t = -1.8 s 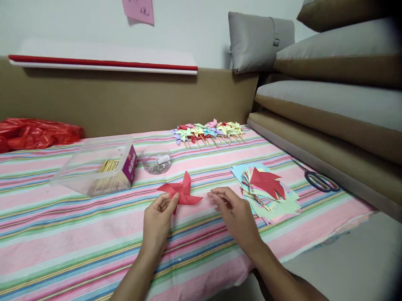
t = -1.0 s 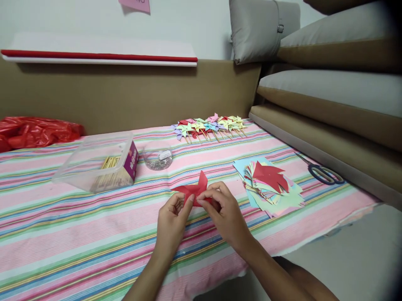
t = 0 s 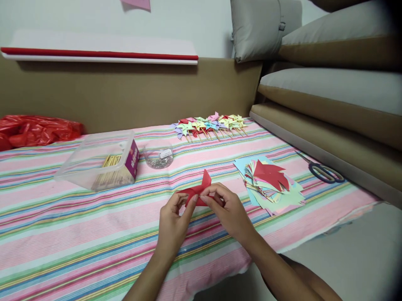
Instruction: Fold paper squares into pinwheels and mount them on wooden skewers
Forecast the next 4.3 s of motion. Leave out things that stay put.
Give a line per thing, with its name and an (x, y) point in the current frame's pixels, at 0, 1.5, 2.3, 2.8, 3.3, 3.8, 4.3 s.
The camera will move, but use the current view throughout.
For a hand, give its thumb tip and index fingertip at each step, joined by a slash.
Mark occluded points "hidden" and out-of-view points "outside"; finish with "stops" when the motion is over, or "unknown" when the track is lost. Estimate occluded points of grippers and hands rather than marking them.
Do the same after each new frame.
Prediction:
red paper pinwheel: (199, 191) (201, 205) (198, 202) (195, 188) (169, 173) (190, 163) (204, 164)
wooden skewer: hidden hidden hidden hidden hidden (128, 147) (179, 183)
left hand: (197, 197)/(194, 202) (192, 207)/(200, 200) (191, 205)/(197, 205) (98, 157)/(99, 165) unknown
right hand: (204, 195)/(202, 199) (206, 200)/(202, 200) (198, 205)/(197, 204) (195, 190)/(200, 195) (170, 176)/(179, 184) (191, 164)/(195, 171) (203, 167)/(198, 165)

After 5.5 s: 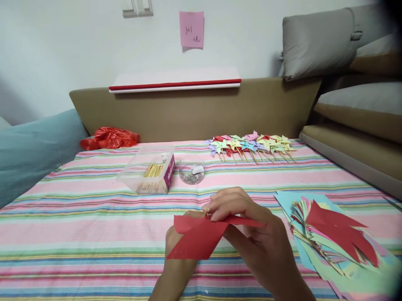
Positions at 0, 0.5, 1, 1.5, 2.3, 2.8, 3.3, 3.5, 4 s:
red paper pinwheel: (206, 232) (207, 233) (205, 239) (209, 235) (202, 246) (202, 244) (188, 178) (187, 176) (235, 151)
wooden skewer: (206, 217) (206, 214) (202, 218) (204, 218) (203, 228) (203, 229) (196, 205) (195, 206) (243, 178)
left hand: (205, 224)/(209, 220) (200, 221)/(208, 222) (197, 224)/(203, 221) (192, 224)/(202, 222) (192, 223)/(196, 225) (191, 223)/(201, 222) (199, 202)/(201, 205) (196, 200)/(199, 202) (212, 210)/(210, 227)
right hand: (215, 221)/(212, 224) (219, 221)/(215, 224) (217, 223)/(215, 228) (218, 223)/(214, 226) (215, 231)/(211, 237) (211, 228)/(222, 216) (201, 221)/(205, 239) (199, 224)/(201, 243) (246, 188)/(245, 203)

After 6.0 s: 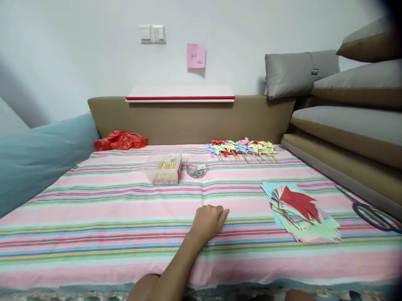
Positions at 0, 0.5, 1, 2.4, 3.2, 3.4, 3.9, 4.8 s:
red slit paper square: (300, 203) (300, 203) (300, 203) (300, 193) (212, 196) (203, 193) (209, 190) (213, 191)
left hand: (227, 211)/(220, 219) (228, 237)/(217, 248) (230, 234)/(219, 246) (229, 233)/(219, 247) (213, 195)/(214, 197) (203, 192)/(205, 192) (208, 194)/(210, 195) (215, 197)/(213, 195)

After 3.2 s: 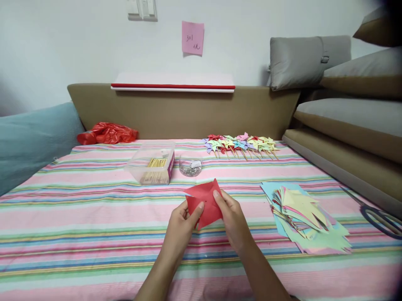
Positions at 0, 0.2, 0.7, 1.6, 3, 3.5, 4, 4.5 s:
red slit paper square: (205, 202) (194, 199) (202, 194) (207, 196) (207, 205) (204, 207) (224, 193) (212, 197)
left hand: (206, 202)/(208, 203) (194, 197)/(197, 196) (200, 200)/(202, 200) (208, 204)/(207, 201) unknown
right hand: (214, 190)/(207, 187) (211, 198)/(211, 182) (211, 205)/(206, 205) (211, 203)/(214, 201) (210, 206)/(206, 203) (208, 208)/(205, 207) (223, 197)/(221, 197) (212, 202)/(210, 200)

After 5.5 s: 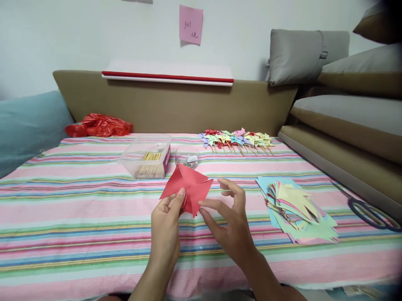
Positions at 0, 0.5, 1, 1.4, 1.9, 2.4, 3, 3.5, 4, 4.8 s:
red slit paper square: (187, 189) (197, 193) (201, 193) (202, 193) (200, 194) (206, 206) (213, 190) (206, 195) (203, 194) (194, 194)
left hand: (187, 189)/(188, 195) (199, 196)/(197, 204) (202, 198)/(201, 204) (203, 198)/(202, 202) (201, 198)/(195, 208) (202, 206)/(194, 191) (211, 205)/(205, 200) (204, 198)/(203, 202) (200, 194)/(200, 200) (193, 191)/(189, 203)
right hand: (208, 209)/(200, 207) (207, 200)/(204, 202) (207, 199)/(206, 201) (207, 199)/(207, 201) (222, 191)/(223, 181) (205, 207)/(202, 209) (214, 191)/(206, 192) (207, 195)/(199, 194) (211, 192)/(205, 191) (210, 209)/(204, 210)

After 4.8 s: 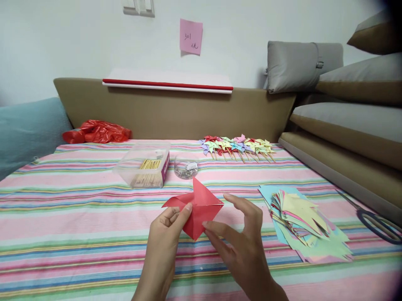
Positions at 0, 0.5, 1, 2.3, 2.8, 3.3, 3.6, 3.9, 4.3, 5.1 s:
red slit paper square: (195, 207) (201, 207) (202, 206) (207, 211) (210, 217) (218, 205) (214, 209) (212, 211) (209, 212) (218, 204)
left hand: (194, 204)/(189, 218) (201, 209)/(199, 219) (204, 211)/(203, 220) (204, 214)/(195, 230) (205, 218)/(200, 233) (196, 210)/(197, 196) (199, 215)/(202, 201) (195, 217)/(202, 205) (194, 219)/(203, 208) (217, 217)/(214, 210)
right hand: (212, 226)/(206, 226) (212, 216)/(210, 219) (211, 213)/(211, 216) (212, 215)/(210, 208) (209, 218)/(206, 215) (222, 206)/(215, 205) (217, 208)/(211, 207) (212, 211)/(207, 210) (210, 212)/(205, 211) (222, 204)/(217, 205)

